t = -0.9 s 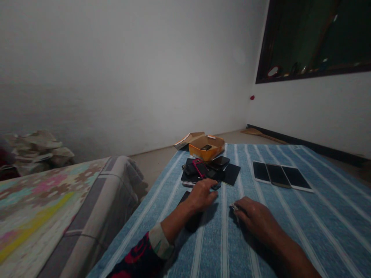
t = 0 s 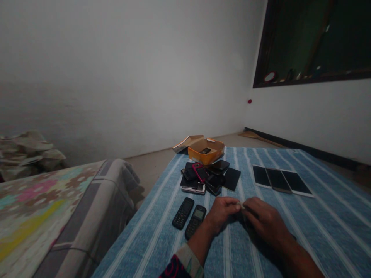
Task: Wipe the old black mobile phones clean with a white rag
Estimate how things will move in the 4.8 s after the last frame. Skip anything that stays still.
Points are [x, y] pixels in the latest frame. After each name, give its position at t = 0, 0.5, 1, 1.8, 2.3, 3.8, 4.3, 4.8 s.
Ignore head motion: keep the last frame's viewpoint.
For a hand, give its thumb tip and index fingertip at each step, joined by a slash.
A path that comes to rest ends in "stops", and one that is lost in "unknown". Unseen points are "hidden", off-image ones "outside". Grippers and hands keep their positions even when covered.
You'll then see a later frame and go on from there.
white rag: [241, 206] [242, 206] [241, 207] [249, 211] [243, 207] [243, 214] [257, 218] [280, 230]
large black smartphone: [242, 216] [242, 216] [243, 217] [246, 217] [243, 216] [241, 217] [250, 220] [259, 225]
right hand: [244, 209]/[245, 217] [245, 208]/[243, 214] [244, 209]/[238, 210] [252, 215]/[246, 216] [247, 212]/[237, 207] [244, 210]/[238, 211] [258, 220]/[257, 227] [279, 231]/[279, 241]

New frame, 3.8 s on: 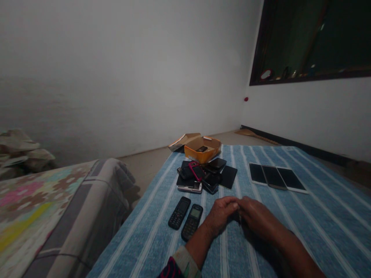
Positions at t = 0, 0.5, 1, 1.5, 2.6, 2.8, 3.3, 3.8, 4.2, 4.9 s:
white rag: [239, 212] [253, 217] [275, 227] [279, 230] [245, 209] [254, 214] [248, 212] [260, 215] [268, 219] [246, 207]
large black smartphone: [238, 215] [246, 219] [255, 223] [256, 223] [244, 215] [247, 217] [245, 216] [251, 218] [255, 219] [244, 214]
left hand: [240, 206]/[243, 204] [240, 206]/[244, 211] [241, 206]/[245, 212] [239, 205]/[244, 211] [240, 206]/[244, 207] stops
right hand: [241, 209]/[234, 210] [255, 218]/[253, 225] [274, 228]/[274, 238] [279, 229]/[277, 237] [253, 217]/[241, 214] [257, 216]/[252, 220] [253, 216]/[244, 214] [264, 219]/[259, 220] [272, 220]/[268, 224] [251, 214]/[244, 209]

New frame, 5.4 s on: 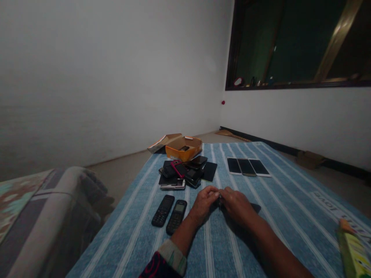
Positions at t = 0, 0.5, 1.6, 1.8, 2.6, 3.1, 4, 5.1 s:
white rag: [220, 196] [219, 197] [226, 198] stops
large black smartphone: [254, 208] [255, 207] [222, 202] stops
right hand: [223, 199]/[218, 196] [221, 198]/[217, 198] [229, 202]/[225, 205] [228, 202]/[223, 203] [230, 203]/[228, 207] [229, 202]/[227, 205] [228, 202]/[227, 203] [232, 204]/[230, 205]

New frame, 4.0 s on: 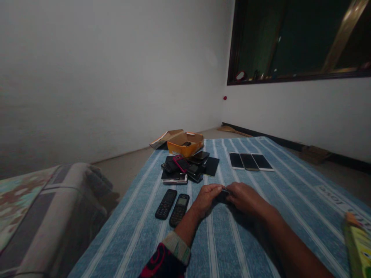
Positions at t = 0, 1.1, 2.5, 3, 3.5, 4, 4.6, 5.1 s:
white rag: [227, 191] [228, 192] [256, 203] [261, 202] [261, 197] [258, 190] [236, 189] [220, 189]
large black smartphone: [224, 196] [225, 196] [236, 202] [238, 201] [238, 199] [236, 195] [230, 196] [251, 197]
left hand: [223, 188]/[227, 191] [223, 188]/[227, 190] [224, 188]/[228, 193] [224, 188]/[227, 194] [224, 187]/[226, 193] [223, 186]/[222, 195] [223, 187]/[226, 192] [224, 188]/[227, 183]
right hand: [230, 196]/[229, 197] [234, 198]/[232, 199] [255, 206]/[254, 213] [259, 206]/[258, 213] [260, 201]/[256, 206] [258, 194]/[252, 187] [242, 195]/[231, 189] [222, 193]/[217, 190]

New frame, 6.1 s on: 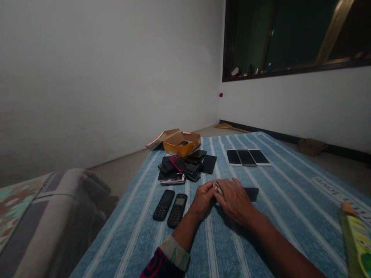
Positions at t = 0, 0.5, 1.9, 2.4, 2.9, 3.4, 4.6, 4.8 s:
white rag: [218, 188] [219, 189] [239, 190] [228, 189] hidden hidden [221, 187] [220, 187]
large black smartphone: [251, 194] [255, 193] [230, 192] [225, 192] [257, 198] [223, 194] [221, 203] [221, 203]
right hand: [217, 191]/[214, 188] [222, 190]/[216, 190] [240, 191]/[236, 195] [232, 192]/[228, 193] [223, 191]/[218, 192] [235, 195]/[234, 201] [222, 193]/[220, 190] [223, 193]/[221, 191]

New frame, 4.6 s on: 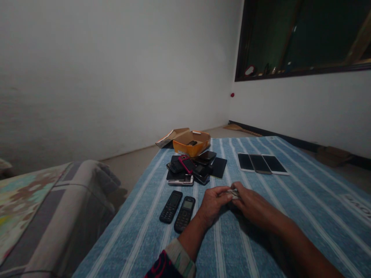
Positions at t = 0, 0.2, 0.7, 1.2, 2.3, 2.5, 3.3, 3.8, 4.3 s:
white rag: [233, 193] [232, 194] [229, 193] [230, 194] [230, 202] [229, 199] [232, 205] [233, 206] [233, 209]
left hand: [235, 196]/[235, 190] [235, 196]/[233, 189] [235, 199]/[232, 193] [235, 198]/[231, 193] [234, 204]/[229, 205] [234, 204]/[230, 203] [235, 208]/[232, 206] [234, 208]/[234, 210] [238, 212]/[232, 209]
right hand: [234, 200]/[232, 196] [234, 200]/[232, 198] [234, 199]/[229, 199] [234, 198]/[230, 201] [233, 203]/[231, 205] [232, 203]/[231, 205] [234, 207]/[233, 211] [234, 209]/[237, 214] [237, 216]/[236, 218]

